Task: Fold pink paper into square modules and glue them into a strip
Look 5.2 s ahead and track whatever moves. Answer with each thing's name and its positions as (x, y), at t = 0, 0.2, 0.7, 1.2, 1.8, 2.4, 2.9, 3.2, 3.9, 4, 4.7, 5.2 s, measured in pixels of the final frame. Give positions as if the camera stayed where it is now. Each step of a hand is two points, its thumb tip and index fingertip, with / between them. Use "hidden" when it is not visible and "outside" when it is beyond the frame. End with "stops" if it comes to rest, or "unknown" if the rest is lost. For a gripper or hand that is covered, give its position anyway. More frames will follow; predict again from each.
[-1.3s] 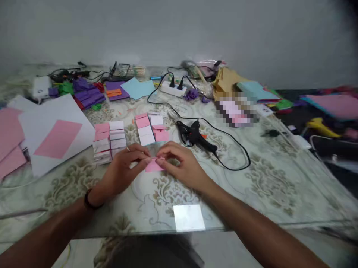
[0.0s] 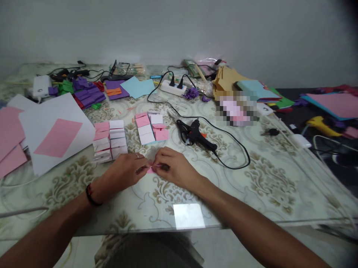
small folded pink paper: (152, 169) (152, 170) (152, 169) (153, 169) (152, 173) (154, 172) (152, 165) (154, 163) (150, 162) (150, 160) (152, 161) (155, 161)
left hand: (146, 166)/(146, 170) (145, 167)/(146, 170) (145, 165)/(147, 168) (142, 167)/(144, 170) (146, 170)/(146, 174) (151, 168)/(152, 172) (145, 161)/(144, 167) (147, 159)/(148, 163) (149, 155)/(149, 156) (148, 154)/(150, 153) (152, 154)/(154, 156) (149, 157)/(148, 152)
right hand: (156, 166)/(155, 170) (155, 167)/(153, 169) (160, 166)/(158, 168) (164, 167)/(162, 168) (157, 170)/(158, 173) (157, 169)/(159, 172) (167, 160)/(167, 163) (160, 158)/(159, 154) (159, 162)/(152, 160) (160, 159)/(153, 158) (157, 160)/(155, 157) (159, 157)/(159, 159)

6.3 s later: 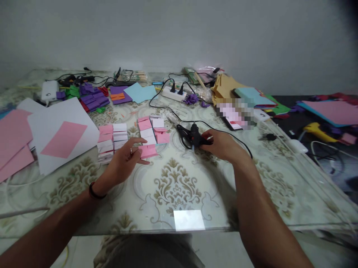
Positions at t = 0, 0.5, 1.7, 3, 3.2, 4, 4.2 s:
black hot glue gun: (197, 137) (207, 131) (176, 155) (177, 154) (177, 153) (180, 150) (180, 149)
left hand: (143, 150)/(146, 143) (140, 151)/(146, 150) (143, 159)/(150, 149) (142, 157)/(150, 150) stops
right hand: (201, 146)/(200, 139) (193, 135)/(195, 136) (168, 162)/(176, 163) (169, 161)/(178, 163) (170, 160)/(177, 161) (173, 155)/(181, 157) (174, 155)/(180, 156)

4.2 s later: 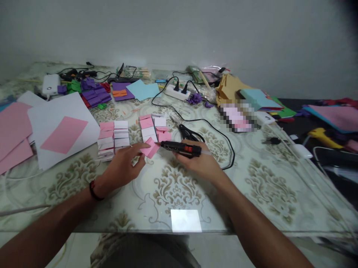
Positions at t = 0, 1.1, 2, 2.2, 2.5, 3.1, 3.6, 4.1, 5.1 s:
small folded pink paper: (150, 147) (150, 146) (150, 145) (150, 145) (150, 145) (150, 146) (151, 147) (150, 149) (160, 159)
black hot glue gun: (182, 149) (178, 155) (176, 156) (176, 156) (177, 154) (179, 152) (187, 138) (205, 129) (202, 133)
left hand: (142, 155)/(149, 148) (143, 155)/(149, 146) (143, 154)/(149, 145) (143, 154)/(148, 145) (143, 154)/(149, 145) (144, 155)/(150, 147) (143, 155)/(150, 148) (153, 163)/(149, 150) (151, 166)/(158, 160)
right hand: (175, 154)/(182, 157) (171, 160)/(180, 164) (171, 162)/(178, 165) (170, 162)/(177, 165) (170, 160)/(178, 163) (170, 157)/(177, 160) (176, 143)/(182, 148) (197, 136)/(203, 132) (168, 156)/(163, 153)

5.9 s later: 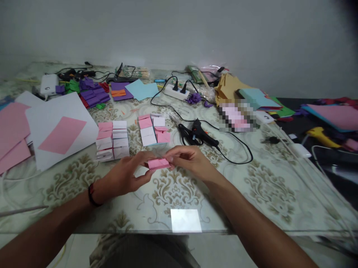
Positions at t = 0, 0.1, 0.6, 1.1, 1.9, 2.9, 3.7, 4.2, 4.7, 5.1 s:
small folded pink paper: (159, 164) (160, 165) (160, 166) (155, 170) stops
left hand: (149, 169)/(157, 159) (150, 170)/(158, 163) (155, 180)/(160, 164) (150, 165)/(152, 169) (148, 167)/(146, 171) (147, 168)/(147, 170) (148, 166)/(147, 170) (145, 167)/(146, 169) (147, 165)/(147, 168) (152, 167)/(150, 171)
right hand: (166, 159)/(163, 158) (168, 159)/(165, 160) (162, 163)/(163, 163) (159, 168)/(158, 170) (160, 169)/(159, 170) (161, 169)/(159, 170) (163, 169)/(161, 168) (165, 167)/(163, 167) (163, 165)/(161, 167) (159, 170)/(158, 171)

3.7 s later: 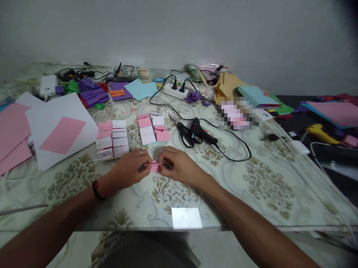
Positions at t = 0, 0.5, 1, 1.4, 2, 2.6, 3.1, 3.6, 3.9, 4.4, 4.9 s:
left hand: (148, 164)/(147, 168) (145, 165)/(146, 168) (147, 164)/(147, 167) (151, 165)/(150, 169) (149, 164)/(148, 168) (149, 166)/(148, 166) (150, 165)/(149, 167) (149, 162)/(150, 165) (150, 166)/(152, 163) (151, 161)/(151, 158) (154, 164)/(145, 173)
right hand: (163, 167)/(161, 167) (165, 165)/(162, 165) (163, 163)/(160, 165) (158, 168)/(157, 169) (163, 164)/(163, 166) (160, 162)/(159, 164) (160, 165)/(160, 165) (161, 168)/(157, 160) (161, 168)/(157, 158) (156, 162)/(161, 164) (156, 162)/(163, 167)

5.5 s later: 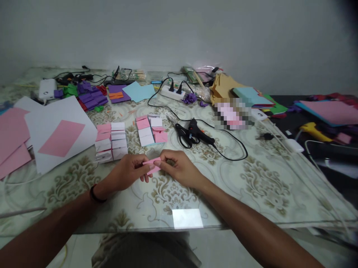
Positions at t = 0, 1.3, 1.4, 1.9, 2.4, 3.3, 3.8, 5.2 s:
right hand: (153, 161)/(164, 169) (153, 164)/(166, 170) (154, 163)/(166, 169) (153, 169)/(166, 171) (157, 167)/(165, 169) (154, 169)/(165, 174) (154, 170)/(166, 174) (152, 170)/(157, 175)

